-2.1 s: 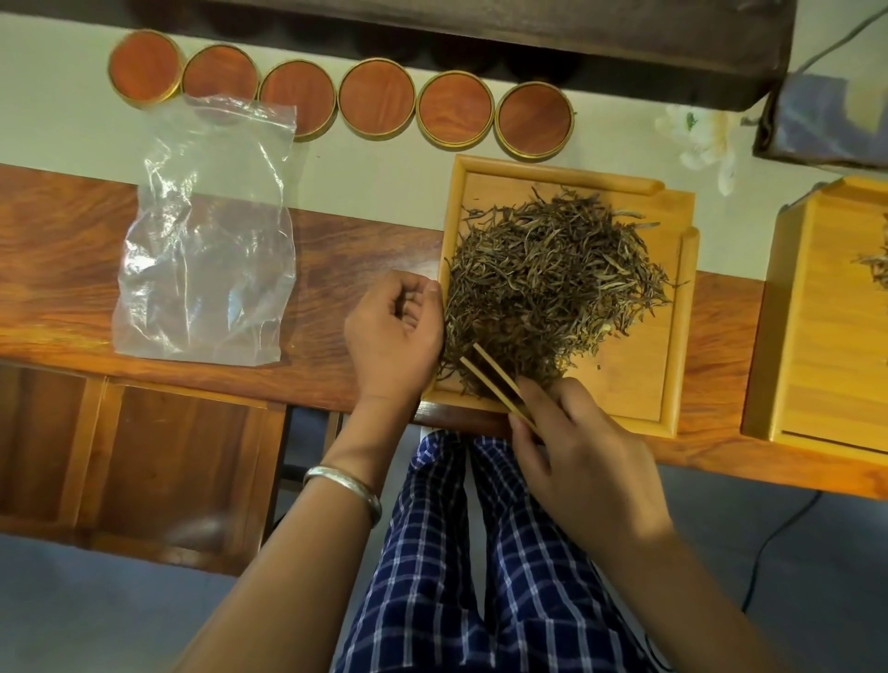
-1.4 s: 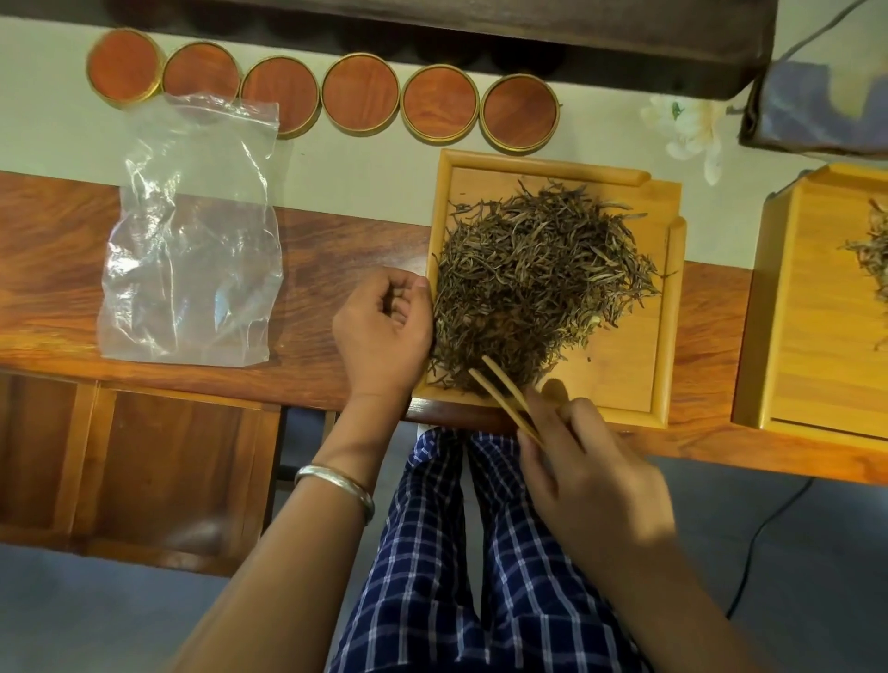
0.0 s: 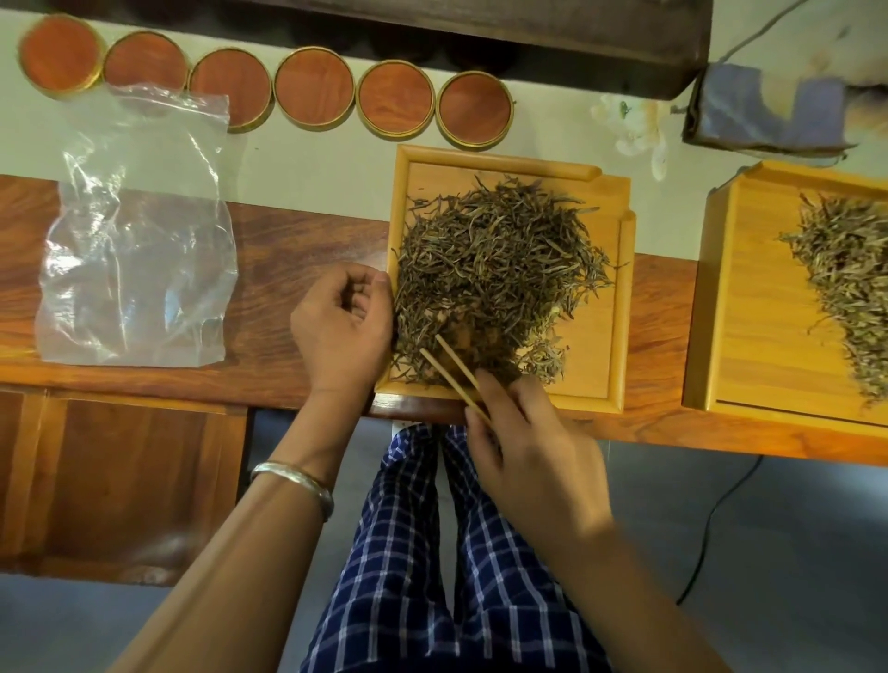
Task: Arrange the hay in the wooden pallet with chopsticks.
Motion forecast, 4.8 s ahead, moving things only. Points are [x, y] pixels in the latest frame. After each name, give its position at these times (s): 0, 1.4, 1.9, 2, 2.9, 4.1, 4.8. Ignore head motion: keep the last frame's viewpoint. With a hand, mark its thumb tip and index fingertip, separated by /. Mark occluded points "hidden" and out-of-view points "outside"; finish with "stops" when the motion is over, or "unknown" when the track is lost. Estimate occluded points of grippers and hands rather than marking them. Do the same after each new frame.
bamboo tongs (chopsticks): [463, 382] [506, 298] [520, 310] [499, 289] [486, 358] [538, 380] [567, 388]
right hand: [475, 415]/[484, 379] [507, 320]/[518, 314] [521, 334]/[533, 317] [502, 306]/[511, 292] [484, 383]/[497, 355] [534, 406]/[548, 378] [564, 406]/[578, 378]

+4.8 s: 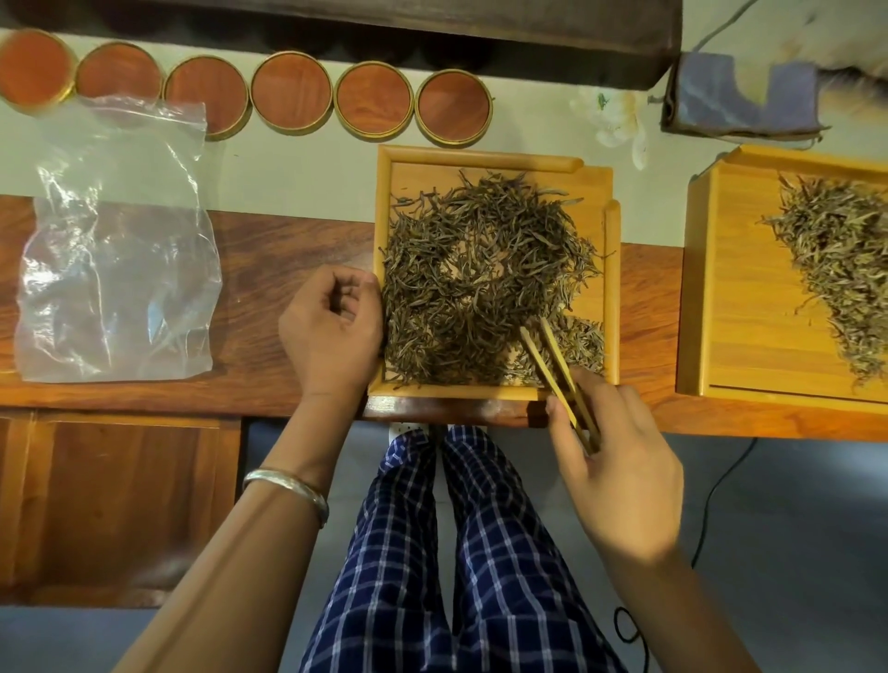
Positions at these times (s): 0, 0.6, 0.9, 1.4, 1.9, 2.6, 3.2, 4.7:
bamboo tongs (chopsticks): [559, 380] [537, 352] [532, 373] [443, 262] [456, 239] [456, 245] [457, 308] [486, 352]
right hand: [557, 398]/[570, 370] [535, 377]/[550, 344] [528, 392]/[542, 364] [447, 278]/[457, 261] [461, 251]/[466, 238] [459, 258]/[466, 236] [462, 326]/[469, 297] [491, 371]/[497, 341]

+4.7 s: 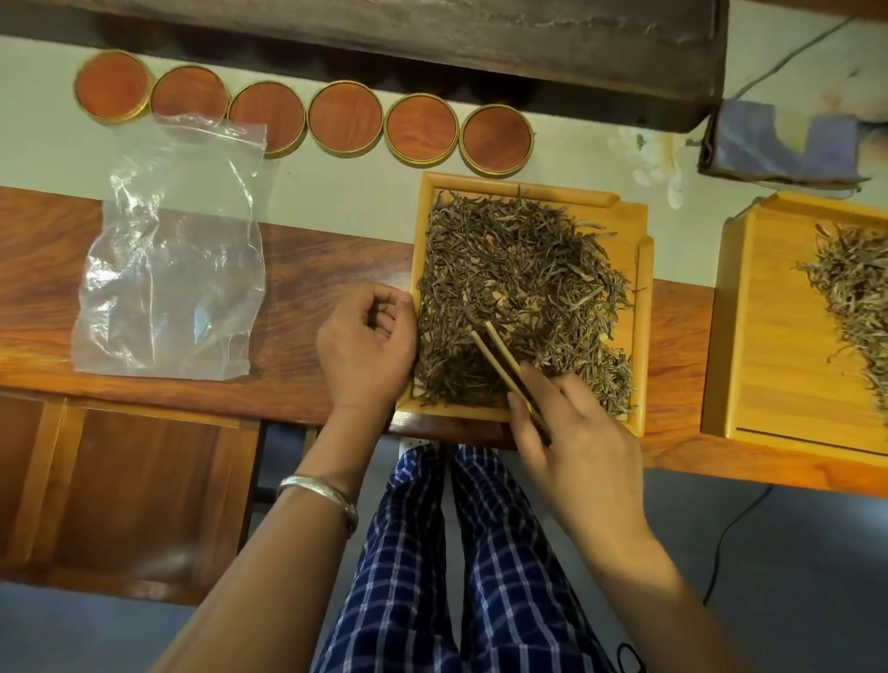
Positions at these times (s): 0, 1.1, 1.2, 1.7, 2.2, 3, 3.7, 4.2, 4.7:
bamboo tongs (chopsticks): [513, 377] [594, 297] [600, 289] [569, 303] [538, 323] [590, 283] [498, 241] [549, 244] [595, 264]
right hand: [517, 396]/[525, 367] [595, 310]/[609, 291] [601, 301]/[615, 283] [572, 312]/[580, 293] [536, 341]/[544, 314] [588, 293]/[596, 270] [502, 245]/[505, 232] [548, 258]/[549, 248] [596, 274]/[601, 255]

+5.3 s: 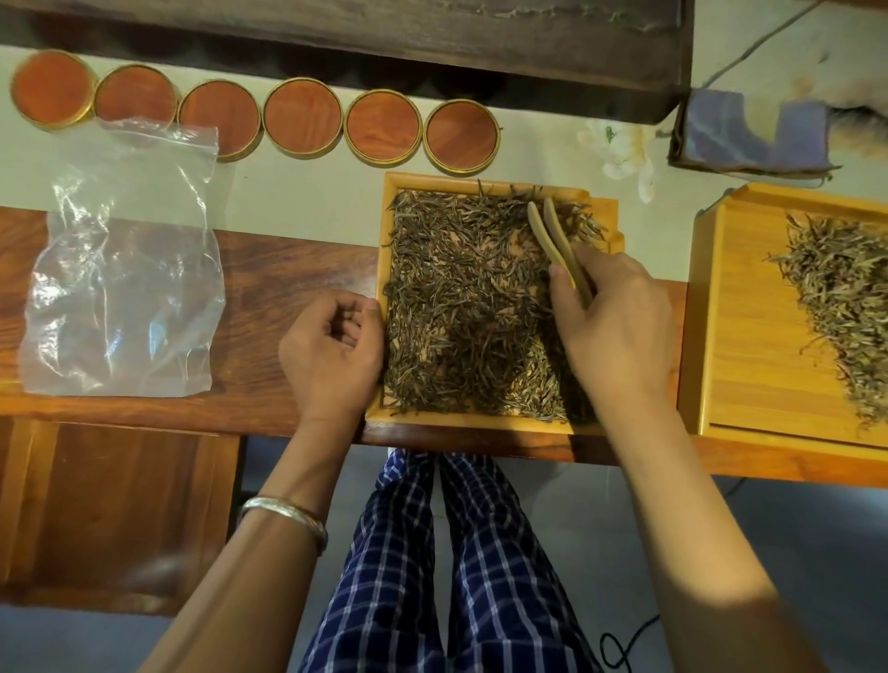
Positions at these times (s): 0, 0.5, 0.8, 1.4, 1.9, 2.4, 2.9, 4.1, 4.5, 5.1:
bamboo tongs (chopsticks): [566, 254] [577, 284] [529, 326] [542, 379] [585, 387] [571, 375] [574, 382] [546, 350] [560, 314] [605, 311]
right hand: [561, 262]/[572, 237] [574, 297]/[585, 270] [525, 339]/[530, 311] [536, 401]/[541, 367] [581, 409]/[588, 374] [571, 394]/[579, 363] [571, 404]/[578, 369] [549, 372]/[557, 340] [565, 332]/[574, 302] [607, 325]/[623, 300]

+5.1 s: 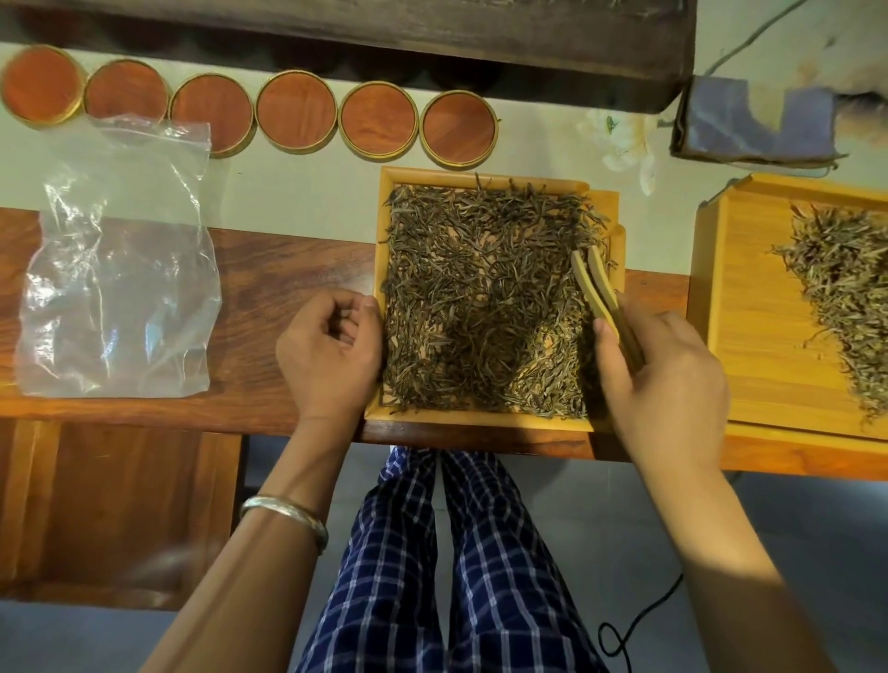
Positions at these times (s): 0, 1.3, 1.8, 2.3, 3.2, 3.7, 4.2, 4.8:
bamboo tongs (chopsticks): [605, 307] [579, 321] [495, 325] [432, 402] [632, 70] [586, 22] [586, 2] [596, 27]
right hand: [608, 321]/[623, 295] [575, 337]/[593, 307] [491, 345]/[500, 309] [436, 431]/[447, 396] [627, 81]/[641, 108] [585, 12]/[601, 28] outside [627, 328]/[629, 314]

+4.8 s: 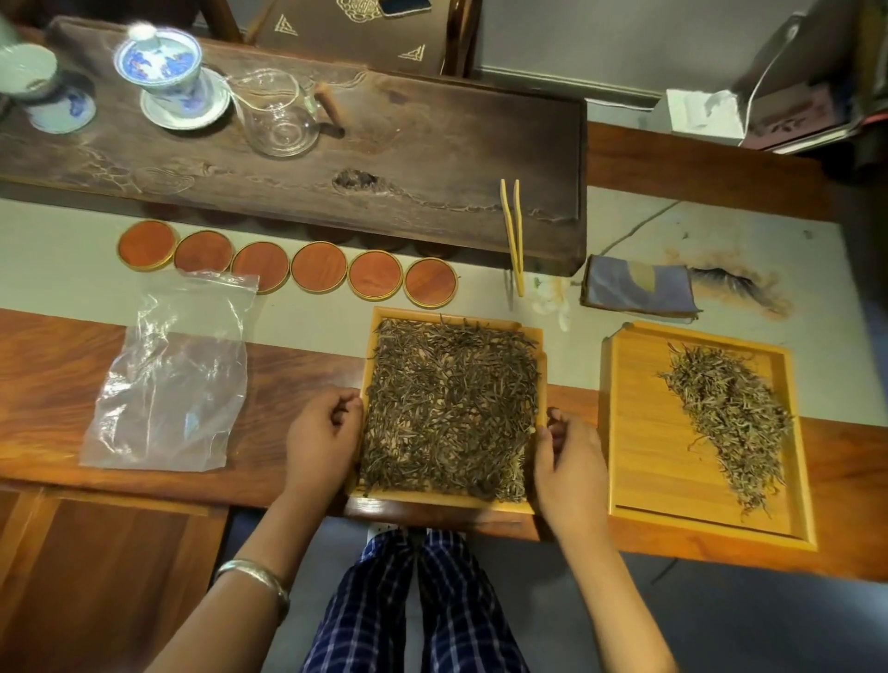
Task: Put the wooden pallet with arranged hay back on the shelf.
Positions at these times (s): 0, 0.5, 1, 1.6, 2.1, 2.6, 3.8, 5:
square wooden tray: [451, 408] [432, 407] [172, 439] hidden hidden hidden hidden hidden
pile of dried tea leaves (hay): [450, 408] [432, 405] [185, 432] hidden hidden hidden hidden hidden
left hand: [355, 400]/[360, 398] [331, 415]/[341, 412] outside unknown
right hand: [547, 429]/[551, 419] [533, 410]/[521, 407] [330, 355]/[317, 355] outside unknown

